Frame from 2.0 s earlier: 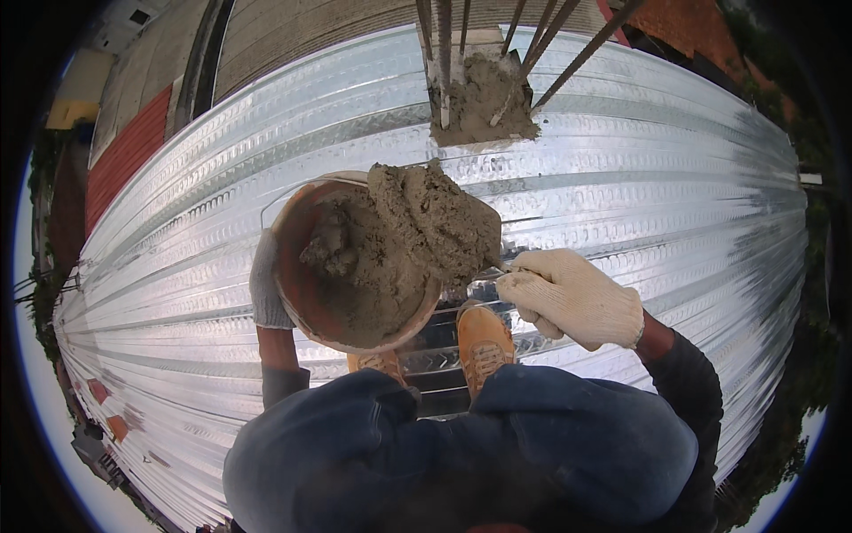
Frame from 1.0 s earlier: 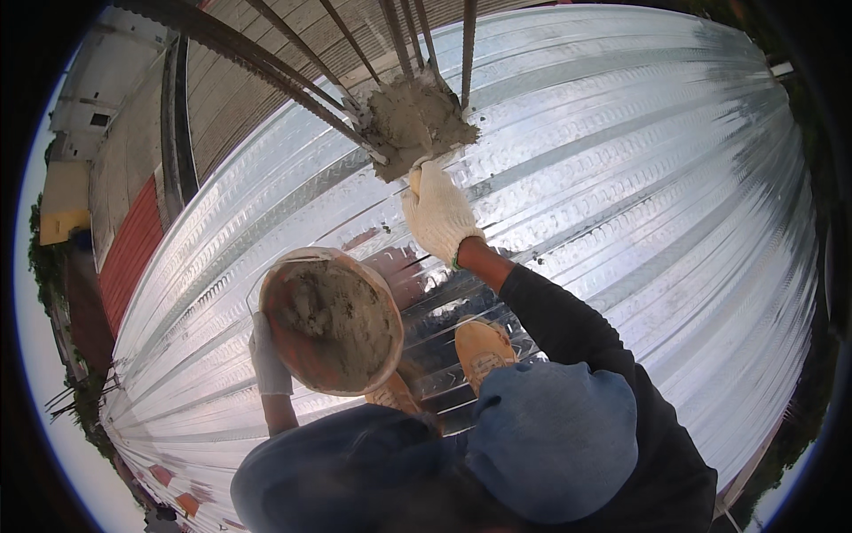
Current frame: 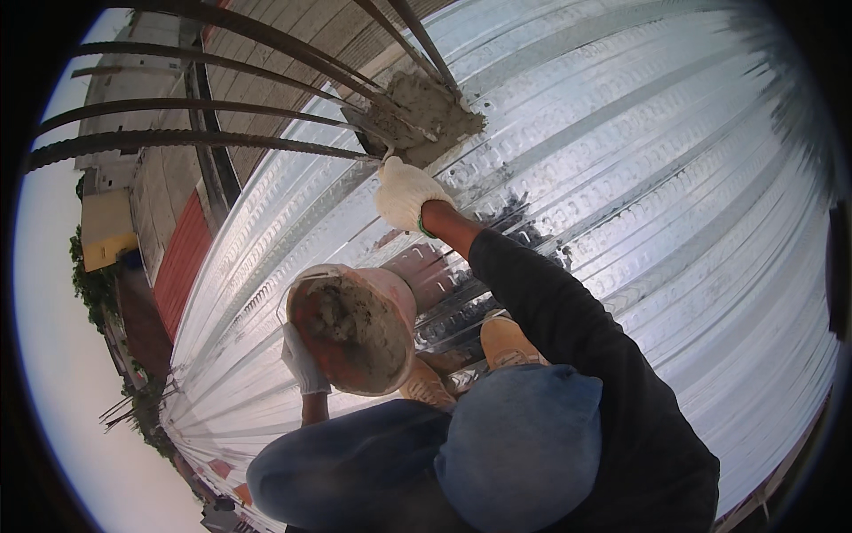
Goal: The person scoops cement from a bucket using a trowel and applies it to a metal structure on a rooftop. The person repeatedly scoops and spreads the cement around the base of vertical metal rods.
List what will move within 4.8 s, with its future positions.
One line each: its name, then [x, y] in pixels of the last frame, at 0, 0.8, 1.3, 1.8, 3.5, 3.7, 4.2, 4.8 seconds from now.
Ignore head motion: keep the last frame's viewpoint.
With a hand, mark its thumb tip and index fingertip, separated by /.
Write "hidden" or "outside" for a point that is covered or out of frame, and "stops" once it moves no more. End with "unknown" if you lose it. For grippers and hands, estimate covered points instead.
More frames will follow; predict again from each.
wooden-handled metal trowel: [386, 140] [402, 167] [413, 173] [376, 160] [377, 157] [381, 158] [387, 157] [389, 161]
right hand: [386, 194]/[394, 181] [402, 221]/[412, 207] [389, 228]/[402, 211] [371, 191]/[375, 199] [380, 190]/[393, 186] [383, 194]/[394, 191] [389, 196]/[400, 196] [393, 192]/[399, 203]

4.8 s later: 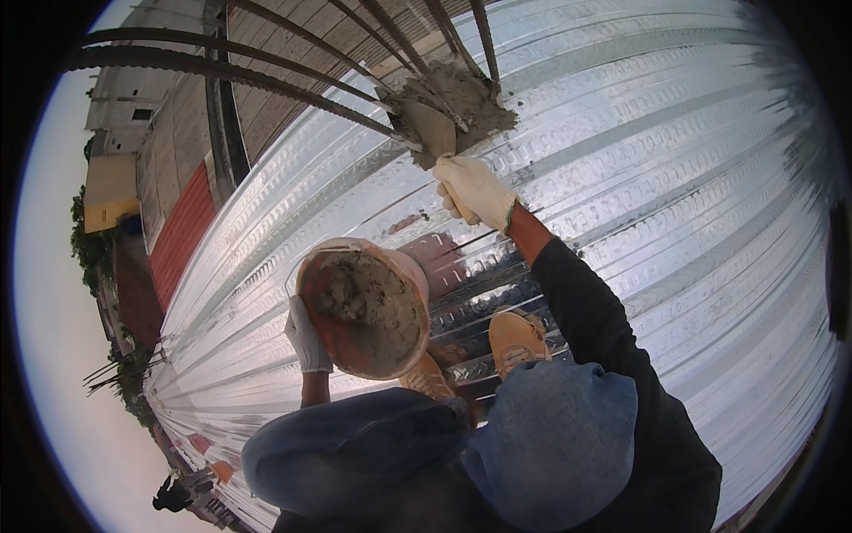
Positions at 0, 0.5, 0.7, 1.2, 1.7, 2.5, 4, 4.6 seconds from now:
orange cement bucket: [363, 308] [365, 310] [363, 312] [366, 310] [365, 313] [368, 312] [381, 285] [390, 292]
wooden-handled metal trowel: [438, 139] [433, 127] [431, 122] [441, 119] [433, 121] [437, 128] [483, 139] [402, 211]
left hand: [292, 299]/[312, 295] [294, 299]/[314, 297] [293, 303]/[313, 301] [293, 300]/[313, 296] [292, 301]/[313, 300] [295, 303]/[316, 303] [301, 279]/[327, 271] [315, 270]/[335, 252]
right hand: [437, 170]/[440, 183] [425, 152]/[425, 163] [421, 140]/[420, 153] [451, 128]/[436, 134] [417, 138]/[414, 153] [441, 144]/[441, 165] [493, 196]/[502, 177] [452, 244]/[465, 221]

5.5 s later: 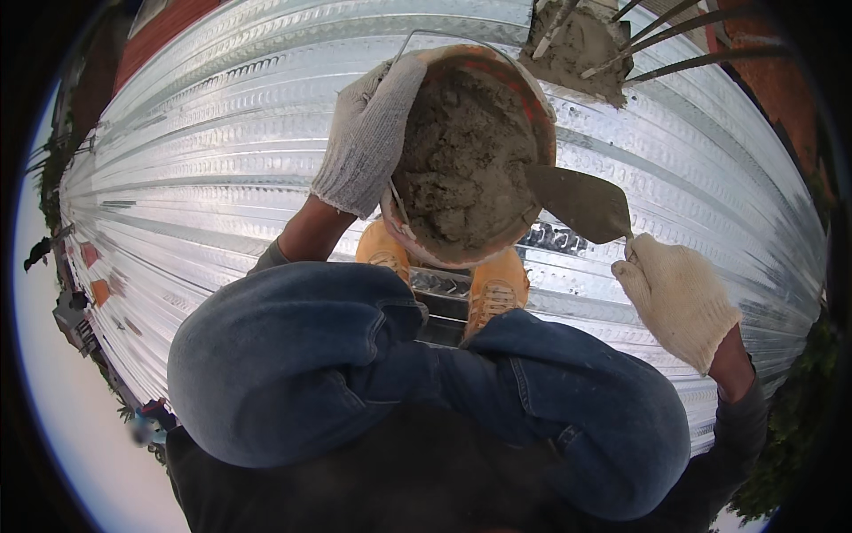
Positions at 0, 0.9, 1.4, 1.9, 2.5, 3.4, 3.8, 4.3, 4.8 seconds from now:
orange cement bucket: [466, 157] [476, 159] [480, 159] [487, 162] [440, 151] [365, 146] stops
wooden-handled metal trowel: [604, 219] [534, 173] [561, 189] [525, 226] [542, 212] [574, 57] [562, 67] [557, 77] [561, 45]
left hand: [413, 66]/[427, 68] [427, 68]/[443, 71] [433, 72]/[444, 74] [449, 76]/[458, 74] [361, 72]/[381, 71] [306, 83]/[326, 92] stops
right hand: [628, 266]/[645, 265] [553, 235]/[578, 225] [584, 241]/[609, 245] [543, 265]/[563, 268] [570, 259]/[572, 268] [539, 82]/[556, 82] [520, 98]/[532, 94] [520, 123]/[534, 116] [531, 80]/[544, 74]

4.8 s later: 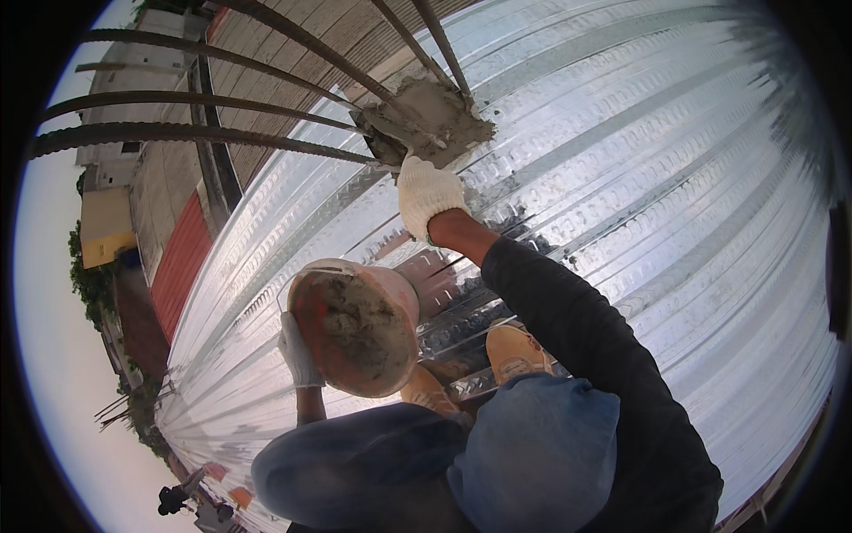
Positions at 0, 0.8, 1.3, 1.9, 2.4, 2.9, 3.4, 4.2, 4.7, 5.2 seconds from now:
orange cement bucket: [353, 328] [355, 326] [356, 325] [355, 326] [357, 325] [358, 324] [360, 324] [364, 325] [363, 321] [370, 314]
wooden-handled metal trowel: [402, 144] [413, 140] [397, 140] [413, 162] [417, 168] [412, 149] [431, 136] [472, 199] [444, 139] [474, 108]
left hand: [282, 315]/[303, 309] [284, 315]/[306, 308] [285, 314]/[307, 309] [285, 313]/[306, 306] [284, 314]/[305, 309] [285, 314]/[306, 309] [287, 313]/[308, 308] [287, 317]/[309, 312] [290, 314]/[309, 306] [296, 304]/[315, 298]
right hand: [409, 193]/[416, 177] [407, 178]/[420, 169] [395, 184]/[408, 179] [422, 214]/[431, 209] [423, 214]/[434, 208] [412, 183]/[424, 177] [416, 177]/[431, 169] [487, 270]/[491, 242] [453, 158]/[463, 174] [463, 137]/[468, 145]

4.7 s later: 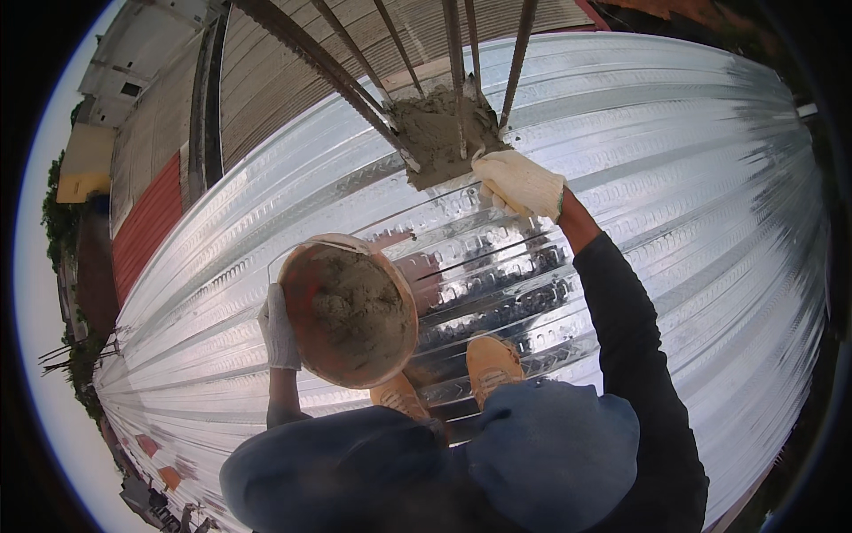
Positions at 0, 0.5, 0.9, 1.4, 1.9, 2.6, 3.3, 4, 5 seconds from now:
orange cement bucket: [347, 310] [355, 305] [343, 312] [345, 312] [344, 313] [347, 312] [351, 310] [351, 310] [388, 304]
wooden-handled metal trowel: [477, 149] [501, 130] [481, 129] [489, 146] [504, 162] [496, 150] [503, 158] [475, 140] [479, 269]
left hand: [274, 288]/[294, 284] [282, 279]/[301, 277] [271, 287]/[290, 283] [271, 287]/[292, 283] [269, 288]/[289, 285] [272, 287]/[293, 286] [273, 286]/[294, 285] [273, 286]/[294, 284] [309, 268]/[324, 257]
right hand: [481, 168]/[485, 185] [486, 154]/[486, 162] [464, 149]/[468, 155] [473, 169]/[480, 171] [489, 194]/[492, 198] [475, 175]/[484, 176] [486, 188]/[484, 195] [461, 172]/[473, 162] [522, 313]/[535, 303]

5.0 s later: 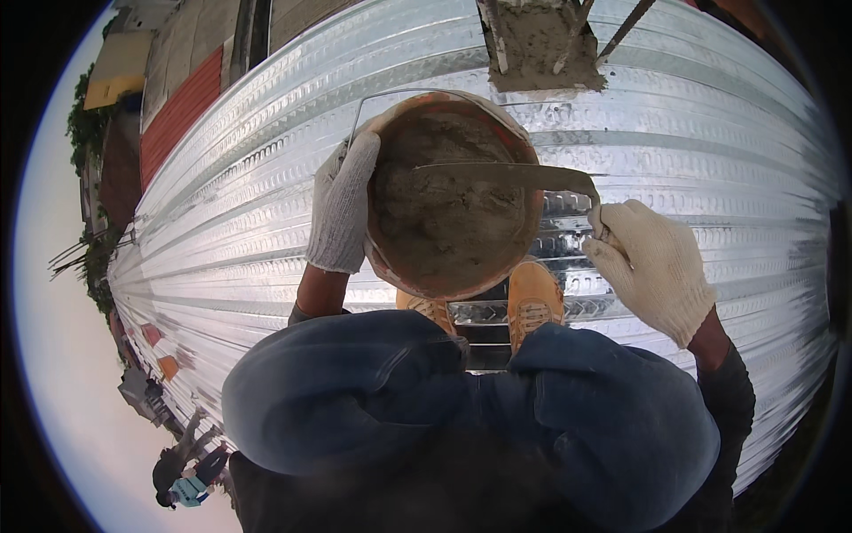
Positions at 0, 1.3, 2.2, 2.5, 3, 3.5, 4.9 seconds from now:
orange cement bucket: [450, 195] [475, 195] [393, 193] [391, 194] [385, 195] [384, 195] [392, 192]
wooden-handled metal trowel: [564, 181] [525, 231] [639, 141] [599, 66] [572, 53] [580, 47] [595, 83]
left hand: [368, 135]/[384, 129] [426, 120]/[435, 110] [317, 149]/[337, 148] stops
right hand: [599, 242]/[613, 237] [547, 266]/[571, 261] [630, 208]/[632, 217] [578, 91]/[590, 92] [561, 80]/[562, 85] [555, 61]/[555, 71] [563, 116]/[564, 116]

